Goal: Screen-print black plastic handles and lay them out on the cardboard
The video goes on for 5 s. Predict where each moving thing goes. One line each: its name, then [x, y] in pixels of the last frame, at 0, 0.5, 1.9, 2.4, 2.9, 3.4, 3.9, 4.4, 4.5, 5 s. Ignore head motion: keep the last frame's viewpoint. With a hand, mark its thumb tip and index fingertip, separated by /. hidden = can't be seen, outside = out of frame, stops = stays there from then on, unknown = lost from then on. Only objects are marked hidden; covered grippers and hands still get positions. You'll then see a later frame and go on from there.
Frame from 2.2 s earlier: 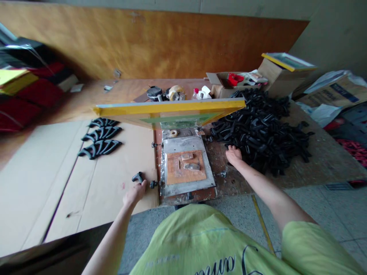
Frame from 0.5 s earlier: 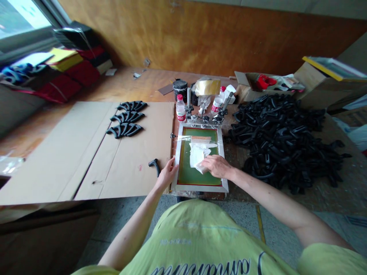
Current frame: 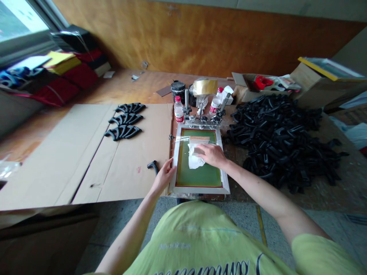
yellow-edged printing screen frame: [200, 160] [213, 115] [206, 109] [206, 142] [199, 159] [199, 160] [201, 160] [215, 113] stops
wooden squeegee: [200, 151] hidden hidden [202, 120] [199, 144] [200, 157] [201, 137] stops
black plastic handle: hidden hidden [220, 155] [198, 161] hidden hidden hidden [201, 159] [199, 155] [139, 177]
left hand: [177, 166]/[174, 160] [157, 114]/[169, 113] [161, 143]/[163, 150] [155, 133]/[171, 137] [175, 169]/[174, 163] [176, 169]/[175, 165] [173, 164]/[172, 157] [161, 116]/[167, 117] [183, 148]/[187, 151] [146, 171]/[149, 177]
right hand: [197, 157]/[195, 151] [213, 148]/[217, 148] [223, 158]/[219, 153] [209, 160]/[206, 161] [202, 147]/[201, 141] [203, 161]/[201, 162] [208, 132]/[210, 121] [207, 160]/[210, 160] [204, 159]/[206, 159] [246, 176]/[248, 179]

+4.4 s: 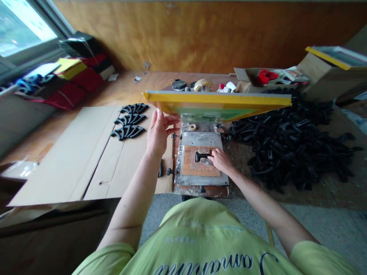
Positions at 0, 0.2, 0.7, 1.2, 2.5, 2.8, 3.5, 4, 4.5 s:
yellow-edged printing screen frame: [212, 108] [210, 107] [210, 107] [210, 107] [211, 107] [204, 149] [200, 156] [201, 156] [212, 106]
wooden squeegee: [201, 134] [201, 134] [201, 134] [201, 134] [201, 134] [201, 134] [203, 162] [199, 141] hidden
black plastic handle: [202, 157] [201, 152] [143, 174] hidden hidden [145, 169] stops
black plastic handle: hidden hidden [253, 161] [213, 158] [199, 157] hidden hidden hidden [201, 156]
left hand: [160, 113]/[166, 114] [184, 145]/[188, 148] [150, 169]/[153, 174] unknown
right hand: [209, 157]/[212, 157] [206, 156]/[207, 156] [249, 172]/[251, 176] [216, 158]/[213, 156] [206, 159]/[199, 155] unknown

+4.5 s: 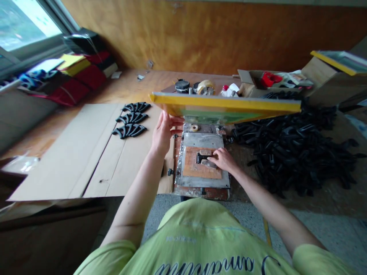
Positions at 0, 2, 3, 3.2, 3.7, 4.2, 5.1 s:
yellow-edged printing screen frame: [218, 109] [207, 154] [203, 157] [203, 158] [216, 122] [219, 107] [219, 107]
wooden squeegee: hidden [207, 128] [201, 161] [200, 147] [205, 108] stops
black plastic handle: [204, 158] [143, 174] stops
black plastic handle: hidden hidden hidden hidden [206, 159] [186, 165] hidden
left hand: [166, 112]/[175, 115] [166, 146]/[178, 148] [181, 166]/[179, 161] [181, 165]/[179, 160] [165, 117]/[175, 119] [192, 163]/[196, 168] unknown

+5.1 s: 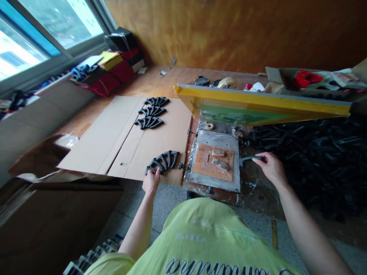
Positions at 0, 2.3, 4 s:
yellow-edged printing screen frame: [241, 107] [219, 155] [232, 130]
black plastic handle: [249, 160] hidden [168, 161]

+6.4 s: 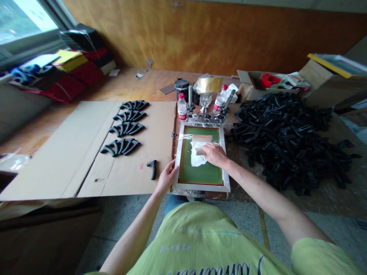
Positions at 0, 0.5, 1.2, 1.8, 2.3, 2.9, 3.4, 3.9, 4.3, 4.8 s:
yellow-edged printing screen frame: [201, 157] [201, 156] [216, 119] [213, 104] [213, 104] [213, 104] [213, 104] [205, 155] [200, 156] [200, 156]
wooden squeegee: [201, 150] [201, 163] [205, 106] [205, 106] [205, 106] [205, 106] [205, 106] [205, 106] [199, 146] [201, 159]
black plastic handle: hidden hidden [205, 158] [185, 167] hidden hidden hidden [146, 170] stops
black plastic handle: hidden hidden hidden hidden [266, 158] [232, 157] [204, 157] hidden hidden hidden
left hand: [178, 167]/[176, 161] [180, 167]/[177, 161] [160, 114]/[173, 115] [188, 165]/[192, 172] unknown
right hand: [205, 154]/[203, 154] [207, 163]/[202, 165] [221, 141]/[224, 143] [199, 169]/[199, 169] [265, 162]/[260, 160] [234, 161]/[236, 158] [210, 160]/[203, 156] unknown

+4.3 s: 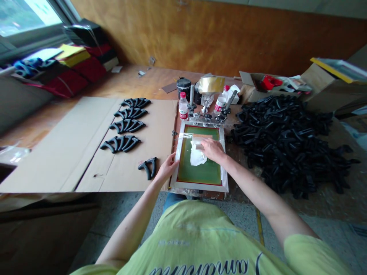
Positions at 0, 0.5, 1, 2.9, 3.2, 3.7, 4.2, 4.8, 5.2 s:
yellow-edged printing screen frame: [200, 155] [200, 156] [203, 156] [215, 103] [218, 103] [207, 135] [200, 155] [200, 156] [208, 147]
wooden squeegee: [199, 144] [201, 158] [205, 134] [205, 134] [205, 134] [205, 134] [200, 158] [203, 152] [207, 121]
left hand: [180, 161]/[177, 155] [179, 161]/[178, 158] [174, 150]/[176, 147] [161, 123]/[167, 127] [162, 99]/[173, 100] unknown
right hand: [201, 149]/[200, 147] [205, 160]/[200, 159] [221, 125]/[224, 117] [208, 155]/[207, 151] [205, 157]/[208, 157] [227, 140]/[226, 138] [204, 159]/[201, 161] [200, 157]/[198, 153] [232, 123]/[232, 121]

